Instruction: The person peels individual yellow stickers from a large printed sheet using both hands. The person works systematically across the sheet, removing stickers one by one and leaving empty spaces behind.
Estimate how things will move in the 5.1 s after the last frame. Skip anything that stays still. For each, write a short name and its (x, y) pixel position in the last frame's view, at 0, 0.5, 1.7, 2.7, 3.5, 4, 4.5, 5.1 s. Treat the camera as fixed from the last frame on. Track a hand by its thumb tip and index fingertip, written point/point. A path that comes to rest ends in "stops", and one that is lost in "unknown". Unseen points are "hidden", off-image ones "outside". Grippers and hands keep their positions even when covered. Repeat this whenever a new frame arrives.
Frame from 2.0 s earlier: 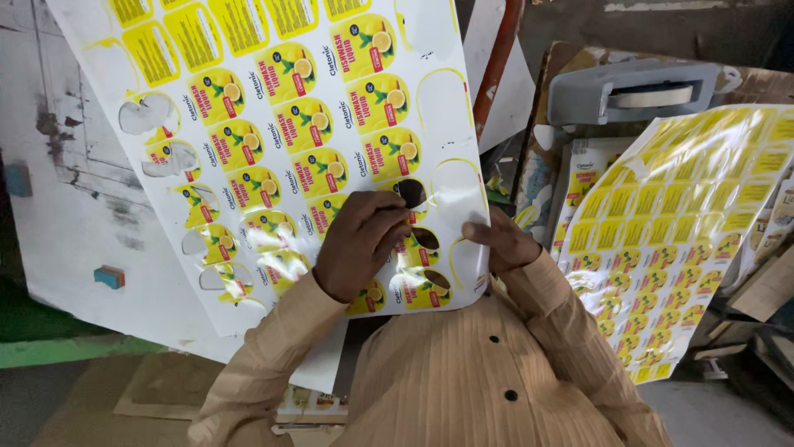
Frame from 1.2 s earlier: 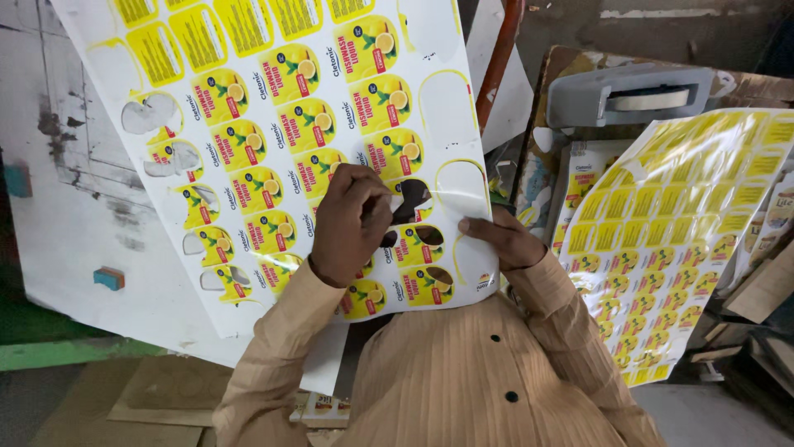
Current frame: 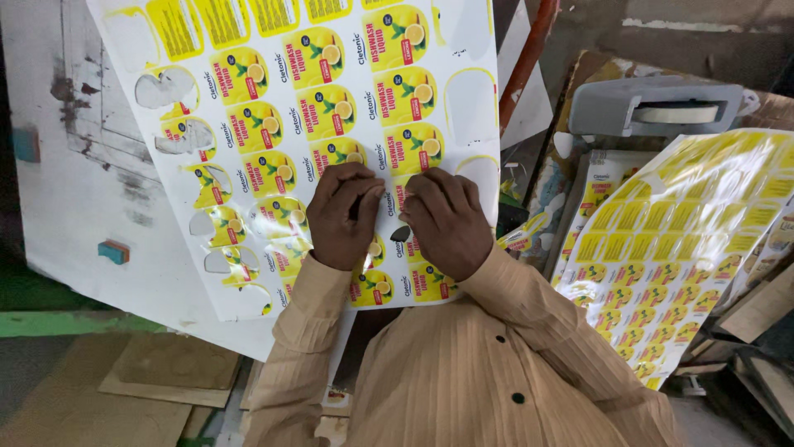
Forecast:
large printed sheet of yellow stickers: (314, 57) (208, 52) (195, 66) outside hidden outside outside outside
small lemon sticker piece: (399, 195) (357, 199) hidden hidden hidden hidden hidden hidden
small lemon sticker piece: hidden hidden (350, 184) (120, 312) outside (4, 303) (58, 323) (173, 300)
left hand: (377, 188)/(376, 181) (294, 196)/(293, 188) (368, 229)/(322, 157) (140, 294)/(113, 291) outside outside (21, 310)/outside outside
right hand: (403, 216)/(407, 199) (384, 212)/(387, 209) (445, 198)/(412, 164) (297, 248)/(288, 220) outside (54, 281)/(37, 268) (79, 312)/(52, 318) (171, 315)/(200, 252)

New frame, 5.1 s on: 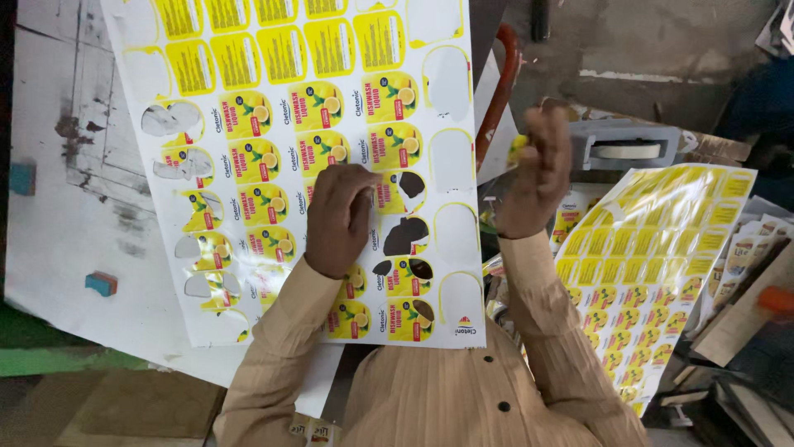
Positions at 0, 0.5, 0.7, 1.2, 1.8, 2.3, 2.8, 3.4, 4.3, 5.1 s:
large printed sheet of yellow stickers: (318, 106) (294, 104) (288, 102) (318, 124) (247, 101) (125, 40) (243, 13) outside (242, 37) (267, 47)
small lemon sticker piece: hidden hidden hidden hidden hidden hidden hidden hidden (251, 192) (280, 193)
left hand: (364, 188)/(373, 176) (347, 211)/(349, 187) (360, 217)/(356, 191) (414, 226)/(409, 211) (372, 236)/(365, 226) (312, 208)/(299, 196) (361, 208)/(356, 186) (298, 130)/(285, 95) (285, 262)/(258, 232) (264, 198)/(251, 191)
right hand: (530, 147)/(552, 115) (459, 205)/(437, 197) (454, 228)/(433, 219) (476, 239)/(454, 229) (452, 203)/(437, 194) (387, 237)/(380, 164) (454, 46)/(442, 41) (398, 164)/(394, 130) (355, 261)/(352, 237) (378, 251)/(368, 225)

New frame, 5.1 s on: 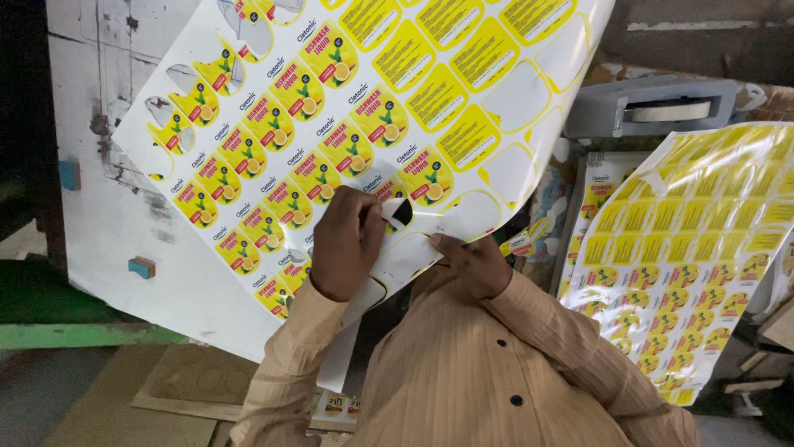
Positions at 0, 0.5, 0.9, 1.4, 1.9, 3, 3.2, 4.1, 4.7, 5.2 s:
large printed sheet of yellow stickers: (378, 119) (361, 125) (374, 140) (415, 180) (441, 199) (451, 252) (451, 251) (470, 303) (481, 335) (478, 353)
small lemon sticker piece: (390, 209) (396, 215) (407, 226) (440, 265) (580, 261) hidden hidden hidden hidden hidden
left hand: (381, 211)/(374, 207) (383, 219)/(377, 214) (394, 249)/(390, 234) (429, 275)/(421, 255) (453, 289)/(456, 259) (521, 341)/(518, 330) (517, 342)/(515, 335) (499, 375)/(501, 368) (524, 434)/(523, 419) (485, 416)/(505, 392)
right hand: (438, 242)/(431, 224) (446, 282)/(449, 269) (423, 232)/(412, 203) (457, 268)/(446, 263) (592, 266)/(587, 245) (538, 324)/(533, 298) (538, 329)/(532, 304) (550, 420)/(557, 402) (550, 428)/(550, 427) (636, 339)/(638, 326)

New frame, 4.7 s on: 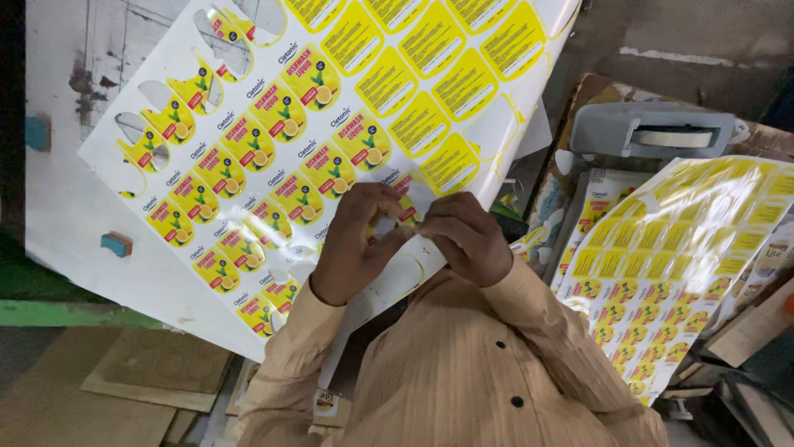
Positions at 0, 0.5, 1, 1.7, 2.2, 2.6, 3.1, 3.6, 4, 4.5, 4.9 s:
large printed sheet of yellow stickers: (365, 142) (356, 141) (352, 146) (363, 155) (347, 150) (319, 134) (319, 127) (335, 155) (346, 181) (337, 195) (322, 194)
small lemon sticker piece: hidden hidden hidden hidden hidden hidden hidden hidden hidden (387, 264) (411, 249)
left hand: (401, 230)/(395, 208) (366, 205)/(376, 173) (348, 192)/(358, 159) (404, 213)/(410, 192) (393, 209)/(401, 204) (369, 198)/(375, 183) (379, 173)/(379, 163) (359, 218)/(360, 215) (323, 206)/(337, 201) (316, 243)/(335, 239) (353, 285)/(356, 270)
right hand: (426, 234)/(418, 220) (515, 198)/(514, 183) (483, 220)/(484, 202) (429, 245)/(426, 217) (426, 251)/(425, 213) (436, 249)/(446, 199) (368, 235)/(408, 145) (373, 272)/(418, 180) (375, 233)/(379, 228) (401, 248)/(399, 253) (432, 228)/(410, 229)

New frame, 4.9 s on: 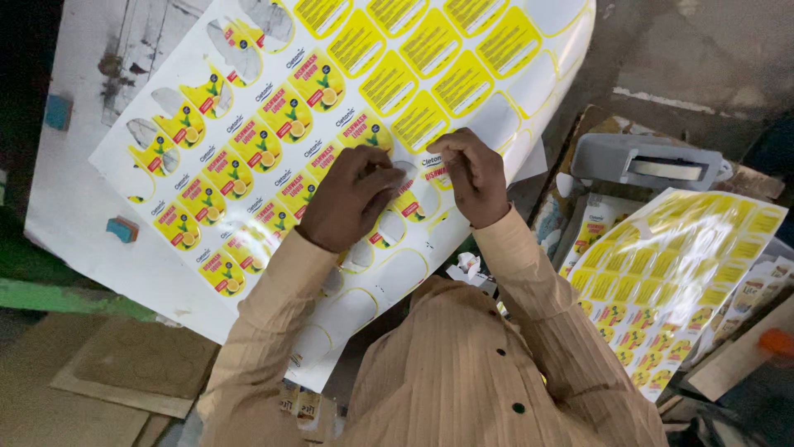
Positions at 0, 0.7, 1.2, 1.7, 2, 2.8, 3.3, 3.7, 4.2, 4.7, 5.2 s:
large printed sheet of yellow stickers: (366, 134) (368, 127) (371, 119) (380, 128) (383, 125) (387, 118) (388, 104) stops
small lemon sticker piece: (434, 168) (437, 153) (443, 159) hidden hidden hidden (468, 159) (510, 228) (541, 206) (550, 183) (548, 179)
left hand: (391, 192)/(396, 175) (414, 180)/(413, 172) (397, 168)/(399, 144) (426, 181)/(435, 129) (410, 177)/(444, 124) (413, 168)/(407, 104) (403, 154)/(410, 130) (494, 209)/(491, 203) (531, 213)/(539, 204) (543, 191)/(561, 159) (488, 123)/(490, 96)
right hand: (450, 154)/(436, 149) (453, 145)/(440, 142) (433, 155)/(433, 149) (441, 184)/(450, 173) (446, 179)/(457, 169) (429, 177)/(447, 140) (473, 169)/(471, 158) (530, 234)/(505, 225) (562, 215)/(531, 206) (552, 189)/(553, 183) (562, 164)/(569, 143)

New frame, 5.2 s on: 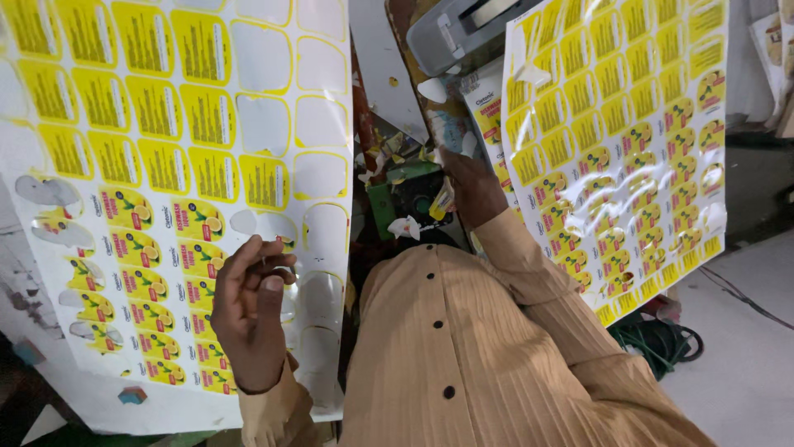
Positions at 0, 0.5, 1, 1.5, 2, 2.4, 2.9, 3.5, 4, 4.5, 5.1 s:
large printed sheet of yellow stickers: (196, 221) (196, 221) (196, 221) (155, 196) (217, 191) (217, 191) (237, 195) (218, 185) (187, 187) (186, 193) (200, 190)
yellow text sticker piece: (264, 183) (264, 183) (264, 183) (264, 183) (287, 169) (282, 172) (282, 181) (266, 176) (267, 162) (275, 177) (372, 116)
left hand: (275, 278)/(256, 242) (273, 265)/(255, 235) (233, 239)/(210, 221) (297, 171)/(248, 147) (340, 186)/(315, 175) (325, 188)/(313, 181) (302, 187)/(295, 186) (273, 176)/(270, 176) (296, 177)/(287, 165) (303, 184)/(289, 180) (301, 186)/(292, 179)
right hand: (447, 171)/(435, 145) (436, 198)/(428, 180) (449, 176)/(446, 145) (335, 121)/(310, 114) (391, 179)/(378, 150) (387, 185)/(372, 156) (388, 185)/(374, 162) (372, 156)/(362, 142) (325, 168)/(284, 168) (305, 166)/(294, 161) (385, 113)/(392, 102)

